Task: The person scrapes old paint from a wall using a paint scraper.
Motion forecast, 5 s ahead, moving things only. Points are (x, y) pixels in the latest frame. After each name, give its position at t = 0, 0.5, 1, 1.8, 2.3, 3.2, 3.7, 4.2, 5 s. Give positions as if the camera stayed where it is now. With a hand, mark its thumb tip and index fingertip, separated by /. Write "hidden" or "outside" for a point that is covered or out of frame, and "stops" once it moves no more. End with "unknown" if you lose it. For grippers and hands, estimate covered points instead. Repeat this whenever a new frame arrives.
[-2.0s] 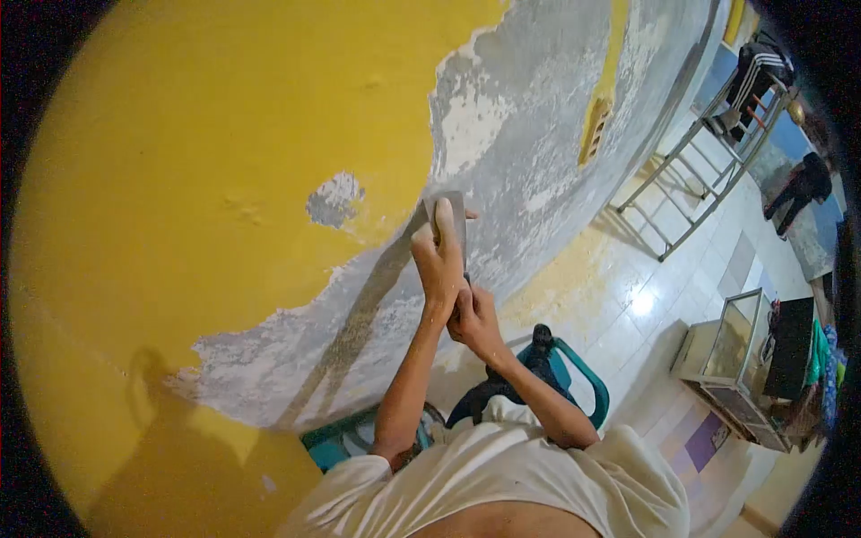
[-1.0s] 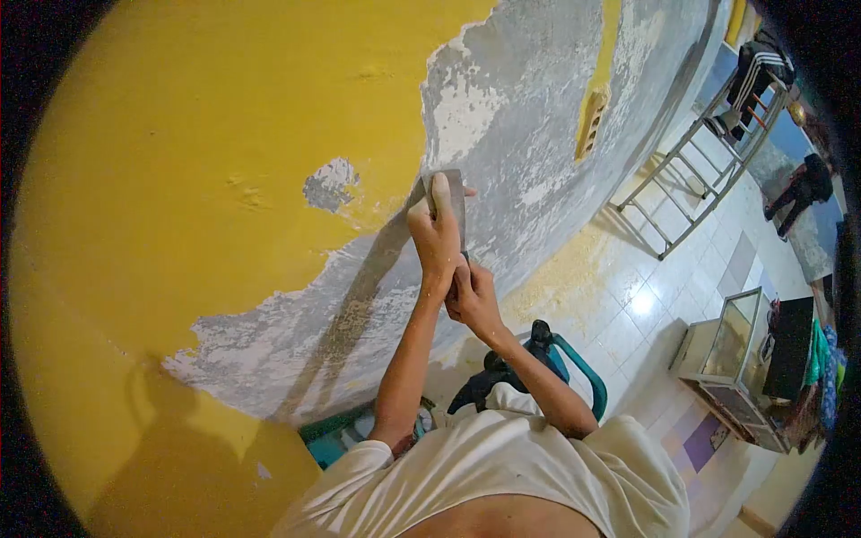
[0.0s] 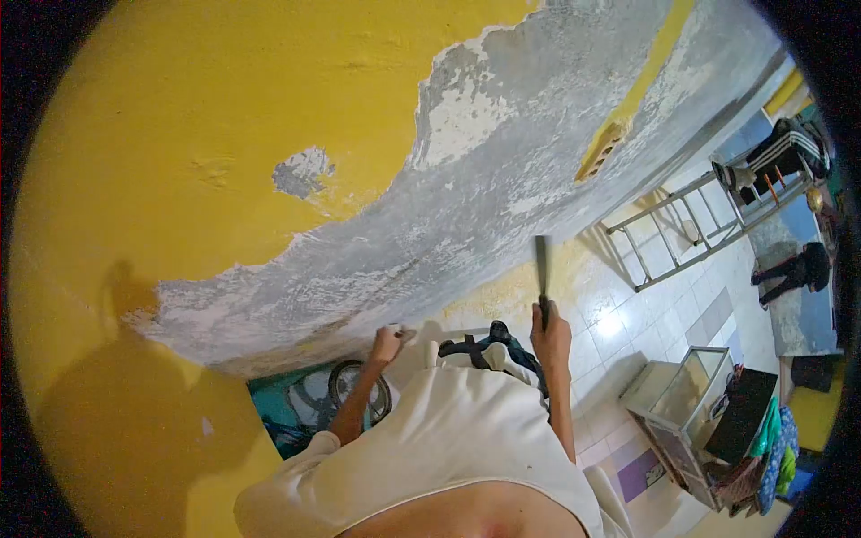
metal paint scraper with black handle: (543, 280) (439, 317) (459, 294) (440, 227) (435, 216) (445, 185) (441, 213) (439, 221) (451, 173)
left hand: (408, 332)/(411, 328) (507, 244)/(508, 236) (514, 254)/(520, 247) (432, 189)/(452, 205) (429, 177)/(453, 191) (430, 146)/(465, 162) (428, 174)/(457, 188) (423, 181)/(453, 198) (430, 134)/(464, 156)
right hand: (538, 305)/(544, 313) (454, 336)/(455, 336) (475, 322)/(480, 325) (442, 262)/(423, 271) (432, 251)/(417, 261) (446, 227)/(428, 249) (442, 249)/(423, 261) (440, 255)/(419, 269) (450, 222)/(424, 243)

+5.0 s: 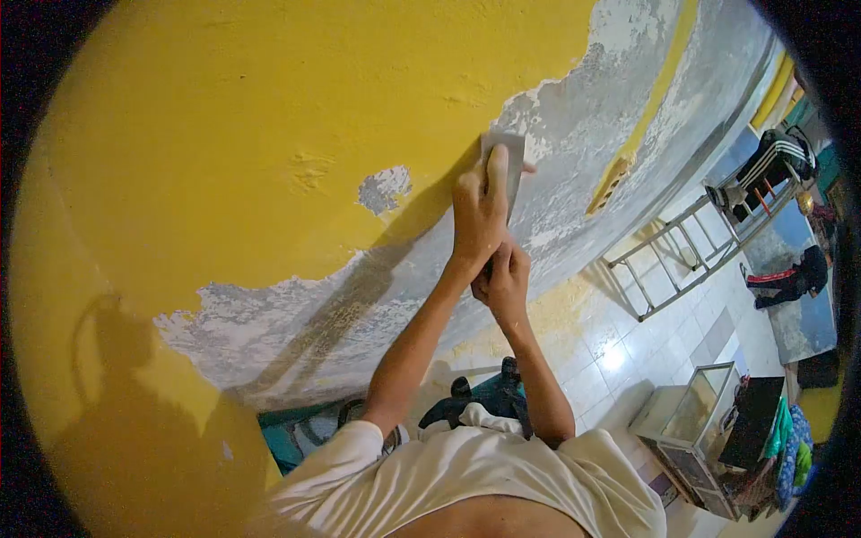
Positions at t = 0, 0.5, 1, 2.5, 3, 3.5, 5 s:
metal paint scraper with black handle: (507, 199) (517, 302) (521, 248) (509, 201) (502, 228) (510, 205) (527, 182)
left hand: (497, 164)/(518, 185) (451, 256)/(450, 247) (485, 261)/(494, 237) (500, 148)/(518, 169) (487, 184)/(509, 201) (496, 158)/(521, 177) (510, 125)/(532, 146)
right hand: (504, 243)/(477, 263) (513, 324)/(513, 329) (515, 275)/(508, 279) (504, 251)/(488, 269) (501, 264)/(488, 284) (507, 247)/(493, 267) (523, 226)/(504, 251)

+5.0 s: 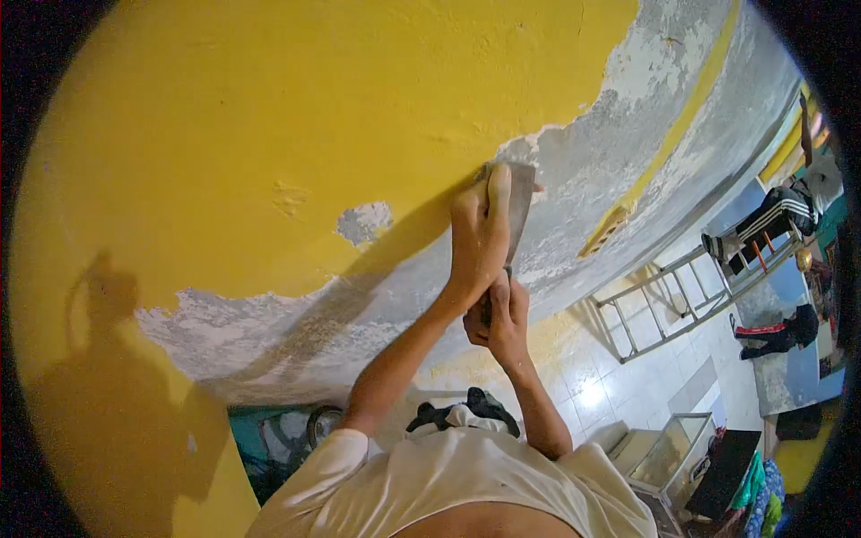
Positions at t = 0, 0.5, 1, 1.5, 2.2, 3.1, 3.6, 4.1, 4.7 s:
metal paint scraper with black handle: (513, 231) (521, 216) (525, 219) (529, 228) (583, 290) (569, 300) (501, 306) (416, 279) (433, 305)
left hand: (503, 170)/(525, 194) (515, 155)/(538, 177) (509, 155)/(540, 175) (514, 181)/(531, 197) (457, 170)/(454, 100) (390, 225)/(360, 199) (432, 347)/(436, 343) (409, 248)/(433, 253) (433, 275)/(450, 283)
right hand: (502, 277)/(480, 298) (514, 261)/(494, 287) (517, 265)/(497, 290) (529, 264)/(511, 290) (581, 315)/(575, 328) (569, 323)/(563, 339) (511, 327)/(510, 341) (418, 319)/(399, 327) (430, 336)/(413, 348)

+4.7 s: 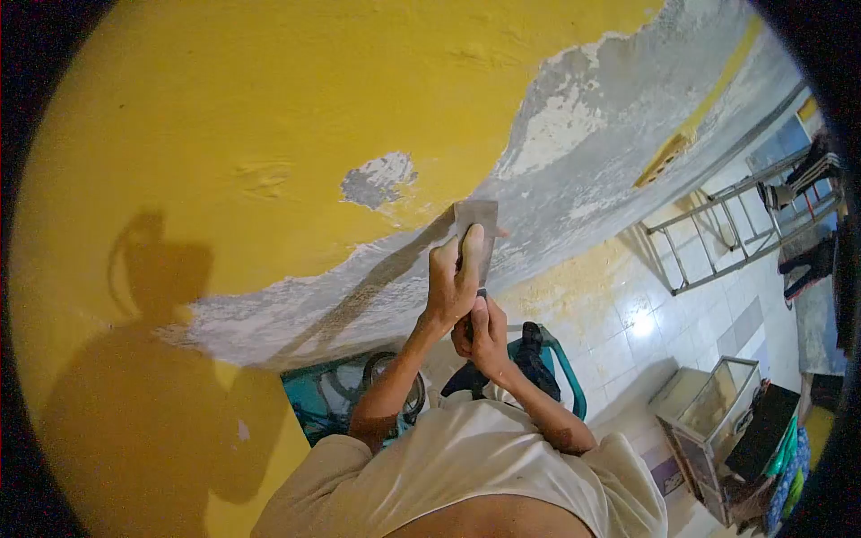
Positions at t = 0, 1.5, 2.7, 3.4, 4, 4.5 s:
metal paint scraper with black handle: (480, 262) (474, 265) (485, 269) (492, 252) (495, 252) (494, 263)
left hand: (477, 228)/(498, 234) (463, 228)/(487, 244) (479, 218)/(501, 237) (489, 203)/(509, 226) (487, 206)/(507, 225) (484, 208)/(507, 223)
right hand: (480, 299)/(462, 311) (466, 304)/(445, 317) (483, 295)/(463, 317) (483, 289)/(461, 305) (490, 288)/(462, 304) (490, 287)/(473, 310)

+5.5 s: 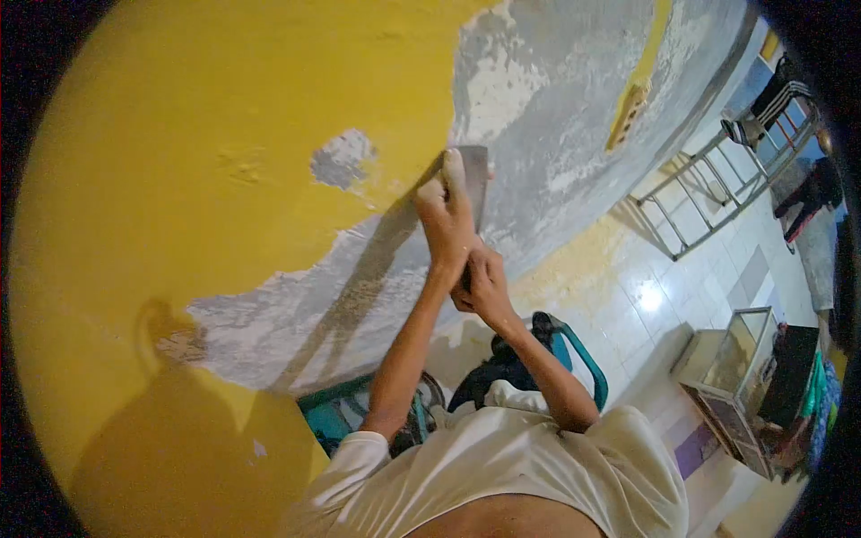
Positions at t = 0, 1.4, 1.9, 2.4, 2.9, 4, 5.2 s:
metal paint scraper with black handle: (475, 207) (486, 200) (484, 191) (483, 200) (486, 199) (630, 231) (501, 180)
left hand: (453, 150)/(477, 175) (472, 151)/(497, 167) (466, 141)/(497, 156) (463, 150)/(498, 166) (458, 152)/(496, 168) (563, 243)/(558, 242) (471, 133)/(500, 149)
right hand: (474, 240)/(456, 266) (488, 232)/(469, 264) (492, 233)/(471, 265) (493, 236)/(480, 273) (494, 233)/(480, 267) (632, 245)/(628, 267) (510, 223)/(499, 246)

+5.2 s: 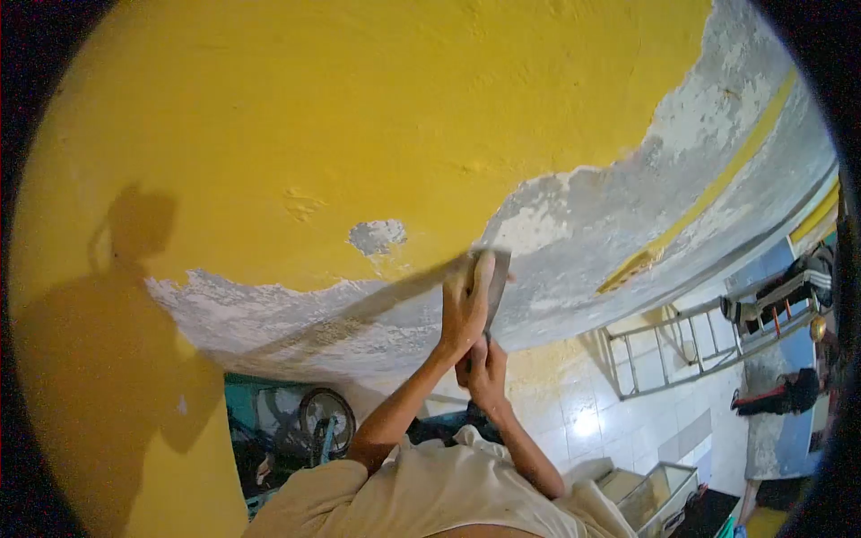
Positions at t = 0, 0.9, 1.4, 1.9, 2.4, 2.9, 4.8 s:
metal paint scraper with black handle: (491, 301) (501, 298) (498, 302) (508, 287) (517, 288) (515, 283) (442, 393)
left hand: (486, 256)/(503, 276) (499, 244)/(518, 257) (491, 252)/(508, 269) (508, 229)/(520, 242) (514, 226)/(527, 246) (509, 219)/(521, 240) (419, 417)/(409, 406)
right hand: (481, 337)/(464, 349) (493, 327)/(477, 343) (493, 339)/(479, 359) (499, 316)/(481, 335) (508, 317)/(489, 339) (507, 315)/(488, 338) (460, 394)/(472, 392)

